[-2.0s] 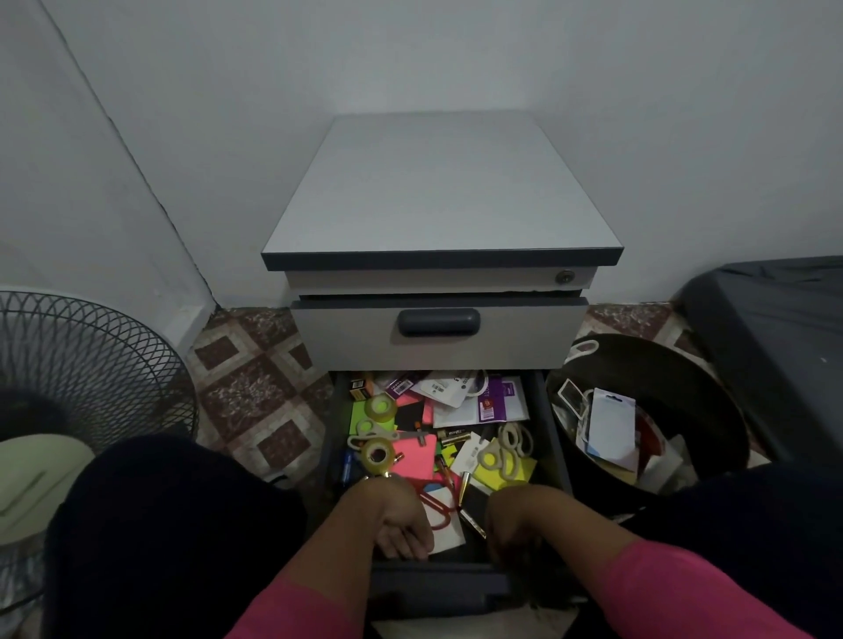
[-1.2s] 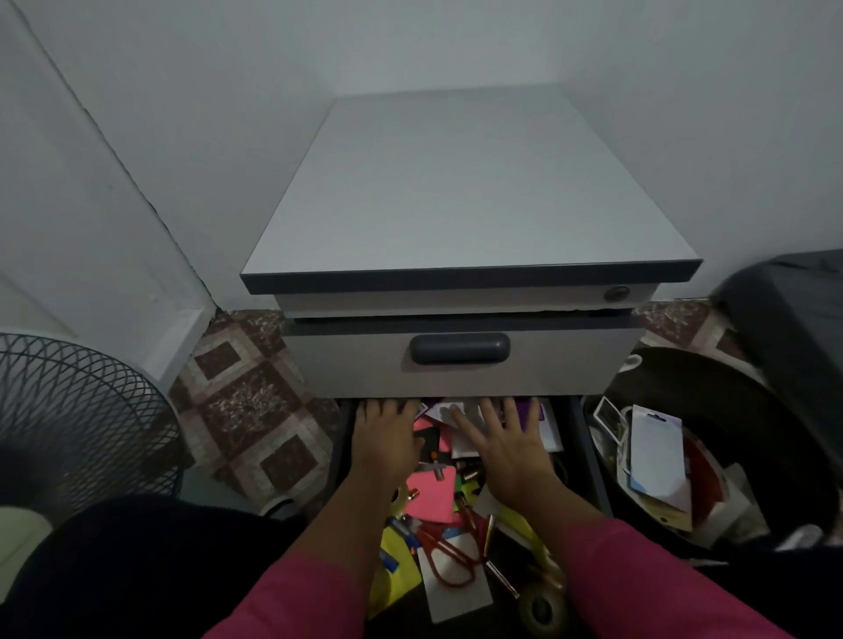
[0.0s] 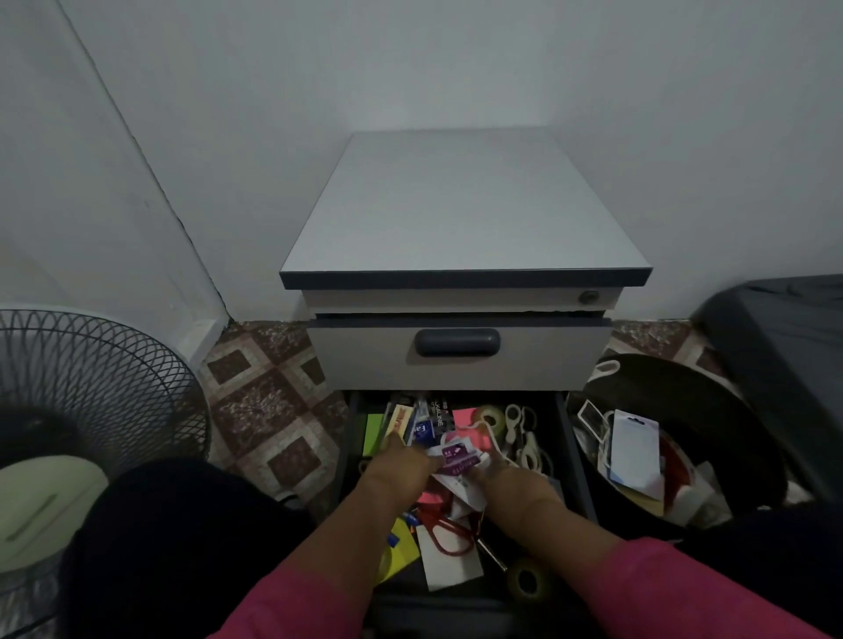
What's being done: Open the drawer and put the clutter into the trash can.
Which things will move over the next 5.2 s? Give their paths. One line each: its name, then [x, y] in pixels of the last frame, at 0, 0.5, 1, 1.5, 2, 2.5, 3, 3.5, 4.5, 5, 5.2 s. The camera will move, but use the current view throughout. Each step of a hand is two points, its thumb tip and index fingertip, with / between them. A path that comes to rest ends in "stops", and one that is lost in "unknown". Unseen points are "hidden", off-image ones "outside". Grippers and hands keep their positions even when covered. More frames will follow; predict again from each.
purple and yellow packaging cards: [454, 457] [461, 482] [450, 479] [458, 499] [445, 501] [439, 519] [434, 528] [437, 522] [449, 467] [622, 447] [666, 433]
clear plastic blister pack: [482, 441] [486, 462] [487, 462] [501, 513] [498, 505] [498, 510] [496, 519] [489, 518] [512, 451] [657, 435] [686, 423]
white and purple flat packet: [520, 448] [539, 540] stops
white and blue packaging cards: [464, 487] [486, 535] [477, 519] stops
left hand: [408, 467]/[439, 452] [445, 461]/[443, 432] [415, 428]/[384, 403] [451, 473]/[433, 453] [441, 466]/[421, 475] [455, 502]/[440, 485] [427, 525]/[420, 475] [425, 530]/[420, 477] [441, 442]/[440, 456] [606, 430]/[593, 439] [641, 398]/[615, 422]
right hand: [492, 493]/[460, 455] [493, 539]/[491, 501] [510, 466]/[508, 463] [503, 465]/[506, 460] [517, 470]/[515, 456] [517, 461]/[509, 449] [508, 494]/[518, 474] [497, 492]/[502, 461] [532, 450]/[536, 442] [677, 433]/[677, 425] [682, 416]/[696, 422]

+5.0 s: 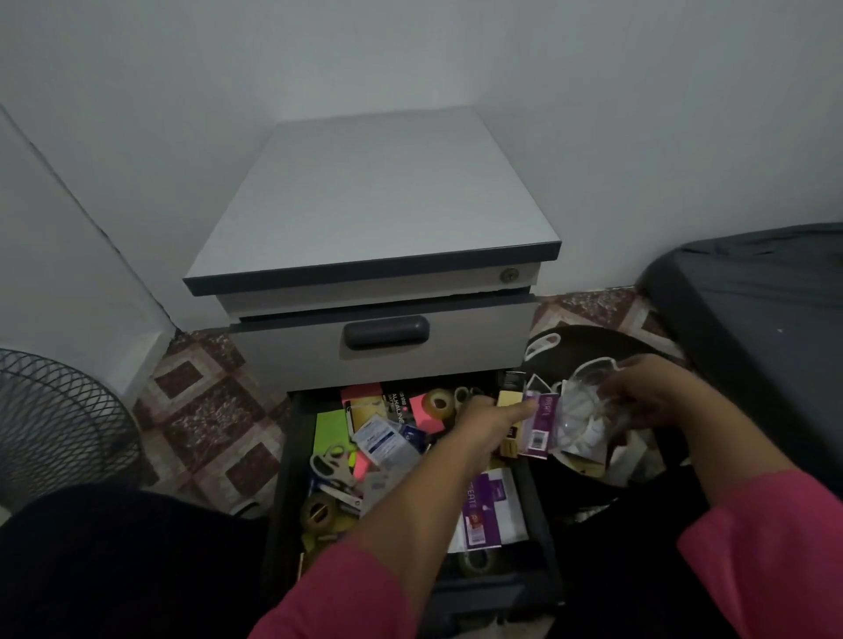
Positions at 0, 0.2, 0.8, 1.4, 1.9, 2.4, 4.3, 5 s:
purple and yellow packaging cards: [528, 422] [571, 403] [546, 427] [546, 427] [546, 427] [546, 427] hidden hidden
clear plastic blister pack: [587, 402] [615, 387] [610, 396] stops
white and purple flat packet: [489, 510] [489, 510] [489, 510] [465, 524] [472, 517] [476, 495] [556, 403] [556, 403]
white and blue packaging cards: [385, 468] [385, 468] [385, 468] [382, 506] [389, 515] [381, 486] [539, 433] [539, 433]
left hand: [536, 403]/[526, 413] [567, 369]/[550, 394] [408, 422]/[417, 418] [399, 484]/[390, 450] [405, 496]/[384, 441] [378, 476]/[371, 468] [359, 455]/[370, 447] [378, 444]/[370, 442]
right hand: [603, 398]/[603, 390] [608, 381]/[623, 385] [506, 415]/[506, 414] [473, 500]/[456, 472] [471, 485]/[445, 468] [481, 459]/[460, 451] [452, 463]/[439, 449] [406, 551]/[404, 528]

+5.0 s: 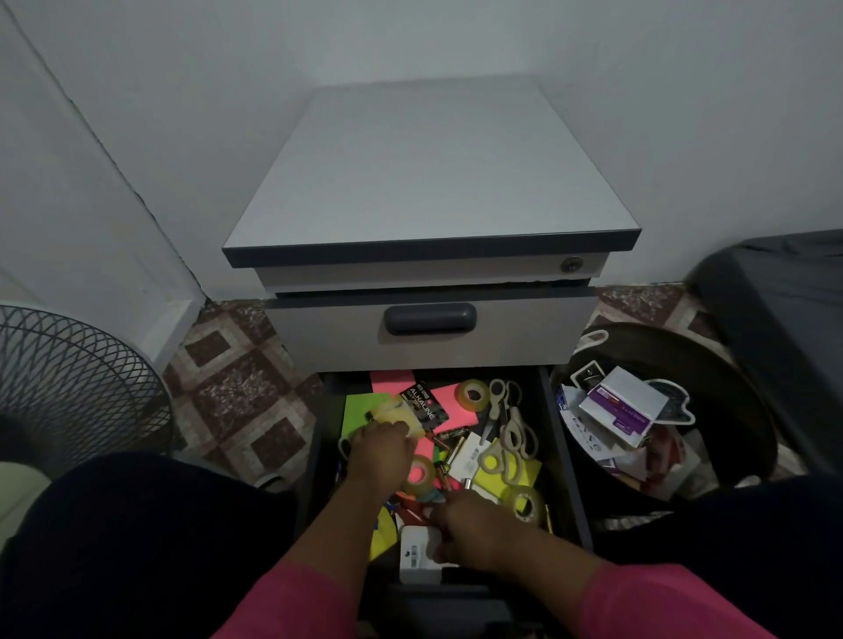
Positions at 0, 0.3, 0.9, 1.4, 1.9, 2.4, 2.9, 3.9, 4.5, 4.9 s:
yellow and black battery package: [411, 411] [415, 412] [404, 400] [560, 410] [580, 402] hidden hidden hidden hidden hidden
white printed backing card: [421, 549] [413, 557] [443, 479] [644, 392] [645, 395] [650, 440] [617, 421] stops
yellow and white sticky note pads: [504, 472] [504, 472] [504, 472] [504, 472] [504, 472] [504, 472] [504, 472] [492, 470] [482, 471] [482, 478]
left hand: [410, 432]/[401, 429] [397, 431]/[383, 395] [384, 403]/[388, 406] [531, 413]/[531, 413] [548, 425]/[544, 411] [507, 432]/[511, 420] [393, 476]/[404, 472] [426, 509]/[461, 473] [448, 535]/[476, 493] [450, 513]/[461, 489]
right hand: [436, 547]/[435, 521] [434, 553]/[434, 524] [459, 491]/[454, 476] [650, 406]/[649, 410] [629, 391]/[636, 398] [614, 393]/[606, 392] [524, 464]/[521, 465] [509, 472]/[512, 467] [515, 472]/[523, 464] [503, 471]/[507, 470]

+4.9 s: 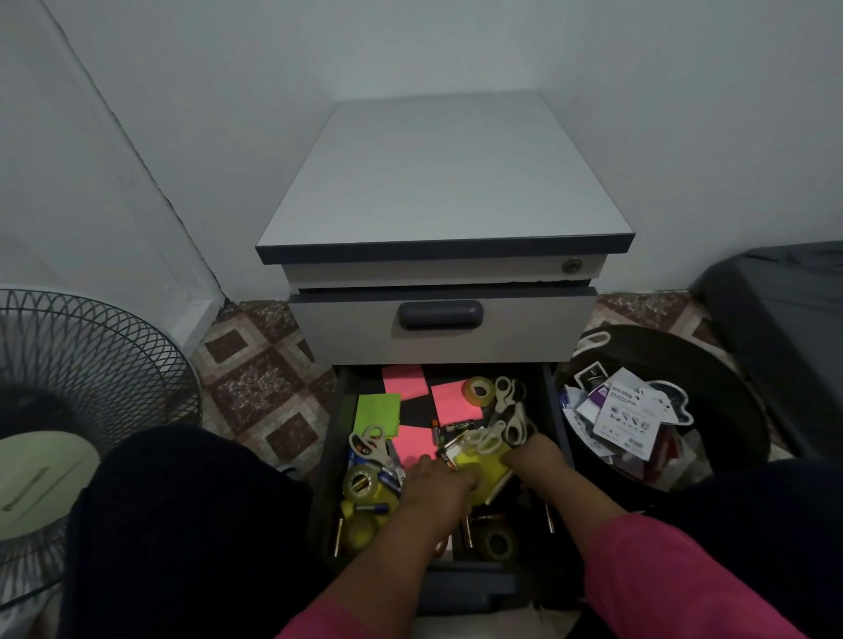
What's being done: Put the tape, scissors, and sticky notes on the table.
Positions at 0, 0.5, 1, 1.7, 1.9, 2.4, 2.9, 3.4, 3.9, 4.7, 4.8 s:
pair of yellowish tape rolls: [468, 478] [447, 416] [393, 205] [391, 181] [390, 168] [391, 158] [385, 153] [386, 156] [384, 165] [376, 193] [377, 191]
yellow and white sticky note pads: [486, 468] [506, 410] [523, 213] [492, 178] [488, 162] [486, 152] stops
left hand: [456, 499]/[466, 478] [464, 425]/[457, 407] [413, 221]/[409, 201] [387, 178]/[398, 168] [385, 161]/[396, 156] [386, 155]/[396, 147] [390, 168]/[394, 150] [414, 168]/[398, 144] [413, 171]/[401, 151] [403, 210]/[391, 184] [406, 215]/[393, 186]
right hand: [506, 461]/[510, 462] [525, 397]/[525, 399] [560, 205]/[552, 210] [493, 191]/[492, 176] [491, 171]/[487, 160] [489, 158]/[486, 146] [484, 173]/[477, 168] [474, 183]/[473, 159] [476, 182]/[472, 180] [487, 189]/[476, 199] [488, 196]/[481, 206]

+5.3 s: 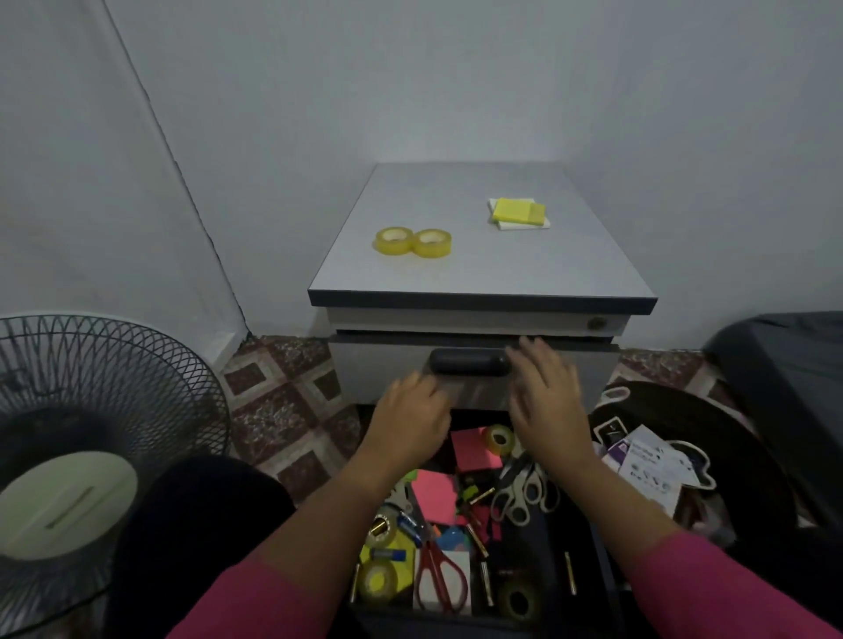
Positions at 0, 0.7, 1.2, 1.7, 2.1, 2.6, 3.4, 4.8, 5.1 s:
pair of yellowish tape rolls: [378, 553] [378, 553] [378, 553] [378, 553] [378, 553] [378, 553] [407, 550] [418, 515] [414, 515]
red-handled scissors: [440, 569] [440, 569] [462, 565] [475, 555] [459, 536] stops
left hand: [444, 407]/[436, 415] [403, 502]/[417, 479] [406, 509]/[427, 491] [425, 516]/[460, 500] [415, 500]/[448, 482] [389, 488]/[394, 482] [384, 541]/[389, 521] [399, 529]/[398, 515] [392, 524]/[398, 508]
right hand: [513, 389]/[509, 352] [495, 553]/[492, 540] [497, 552]/[494, 539] [516, 558]/[514, 546] [519, 529]/[516, 524] [536, 583]/[529, 561] [509, 545]/[512, 537] [525, 524]/[515, 483] [529, 525]/[521, 486]

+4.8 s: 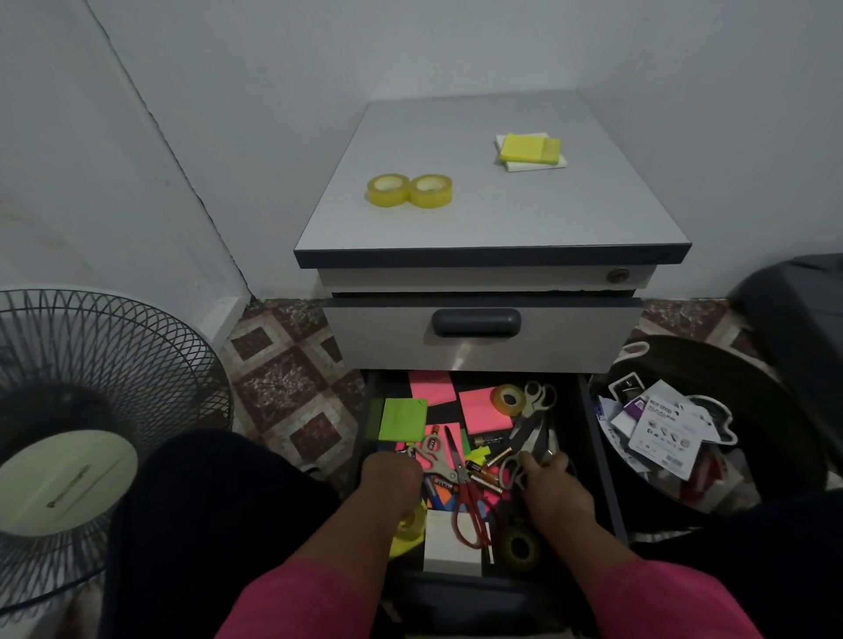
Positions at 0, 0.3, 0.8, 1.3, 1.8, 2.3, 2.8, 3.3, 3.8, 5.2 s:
pair of yellowish tape rolls: [410, 514] [408, 511] [422, 484] [421, 484] [421, 484] [430, 473] [456, 442] [382, 229] [384, 202] [372, 174]
cream-handled scissors: [533, 456] [534, 456] [533, 458] [530, 462] [535, 478] [534, 480] [527, 475] [518, 318] [512, 187] [433, 157]
left hand: [407, 493]/[406, 478] [400, 488]/[406, 471] [413, 481]/[415, 459] [412, 486]/[415, 465] [412, 484]/[415, 463] [418, 478]/[424, 456] [445, 449]/[458, 412] [386, 254]/[386, 205] [386, 221]/[411, 191] [408, 192]/[404, 166]
right hand: [536, 485]/[525, 444] [539, 485]/[531, 447] [532, 488]/[527, 456] [531, 482]/[526, 479] [536, 479]/[544, 482] [544, 471]/[562, 469] [516, 457]/[532, 475] [520, 316]/[507, 318] [519, 172]/[508, 195] [451, 127]/[442, 137]

